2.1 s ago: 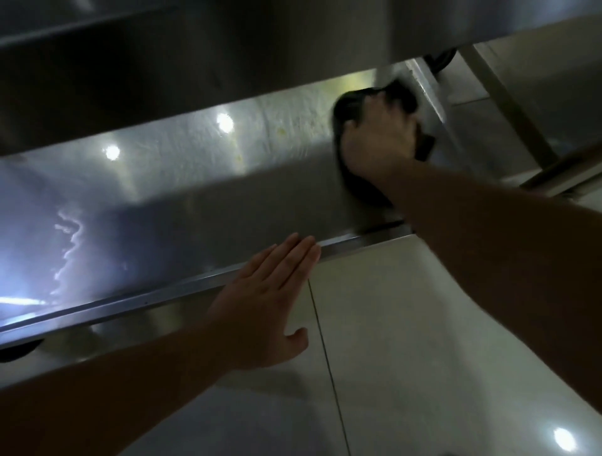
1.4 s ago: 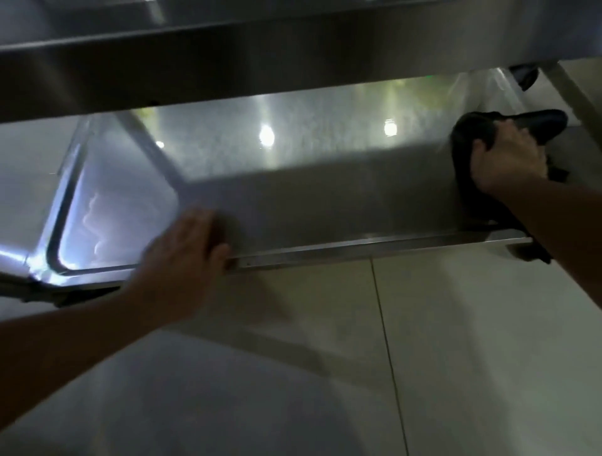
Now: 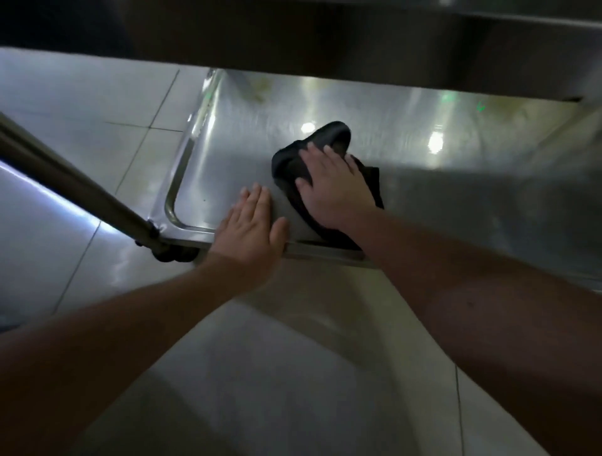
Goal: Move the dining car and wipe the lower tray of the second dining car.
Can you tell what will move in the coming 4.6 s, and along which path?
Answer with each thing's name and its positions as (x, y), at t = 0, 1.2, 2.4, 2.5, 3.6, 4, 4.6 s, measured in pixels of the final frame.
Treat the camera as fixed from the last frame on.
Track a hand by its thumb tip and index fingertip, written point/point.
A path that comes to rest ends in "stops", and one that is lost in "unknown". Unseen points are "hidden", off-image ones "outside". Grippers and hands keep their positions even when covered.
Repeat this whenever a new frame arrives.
black cleaning cloth: (325, 183) (239, 197) (301, 235) (293, 240) (288, 195) (357, 250) hidden
left hand: (282, 216)/(264, 186) (143, 214)/(130, 190) (139, 215)/(132, 206) (134, 212)/(129, 205) (189, 273)/(186, 274) (262, 322)/(258, 326) unknown
right hand: (301, 177)/(305, 149) (221, 207)/(212, 179) (303, 264)/(278, 236) (268, 258)/(261, 228) (257, 196)/(273, 161) (369, 274)/(340, 241) unknown

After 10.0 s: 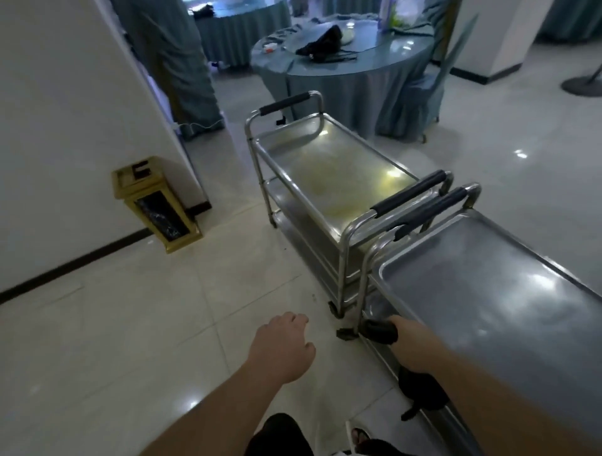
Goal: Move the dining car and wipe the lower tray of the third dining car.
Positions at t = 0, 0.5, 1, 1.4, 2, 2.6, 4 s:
black cleaning cloth: (409, 365) (384, 382) (383, 434) (402, 445) (420, 410) (397, 356) (378, 333)
left hand: (310, 338)/(305, 315) (329, 289)/(336, 280) (351, 336)/(357, 327) (370, 372)/(376, 361) (385, 370)/(389, 363) (365, 349)/(367, 344) (364, 318)/(361, 322)
right hand: (391, 340)/(385, 332) (388, 364)/(385, 352) (389, 413)/(387, 395) (404, 430)/(408, 413) (418, 403)/(422, 392) (398, 350)/(403, 340) (370, 329)/(380, 321)

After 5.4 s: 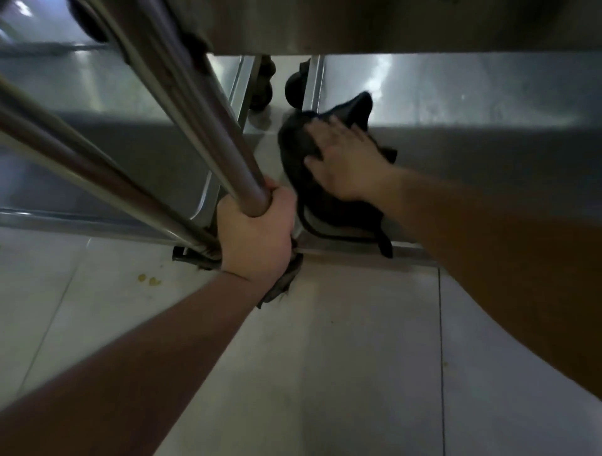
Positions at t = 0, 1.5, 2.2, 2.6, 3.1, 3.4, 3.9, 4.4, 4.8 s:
black cleaning cloth: (334, 169) (433, 241) outside outside outside outside outside outside outside
left hand: (282, 192)/(280, 208) (278, 255)/(250, 254) (577, 300)/(562, 262) outside outside outside outside outside outside
right hand: (308, 158)/(311, 121) (410, 265)/(392, 223) outside outside outside outside outside outside outside

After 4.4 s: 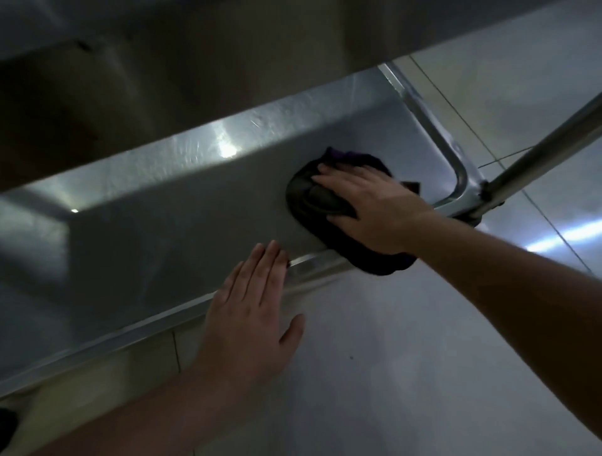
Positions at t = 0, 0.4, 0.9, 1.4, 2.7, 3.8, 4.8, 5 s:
black cleaning cloth: (350, 209) (327, 145) (391, 169) (205, 254) (116, 220) (20, 355) outside hidden
left hand: (295, 308)/(273, 252) (297, 312)/(276, 254) (270, 329)/(264, 262) (33, 306)/(8, 273) outside outside outside unknown
right hand: (328, 214)/(316, 174) (297, 125)/(312, 104) (364, 157)/(370, 126) (194, 267)/(166, 236) (78, 219)/(88, 180) (19, 407)/outside outside unknown

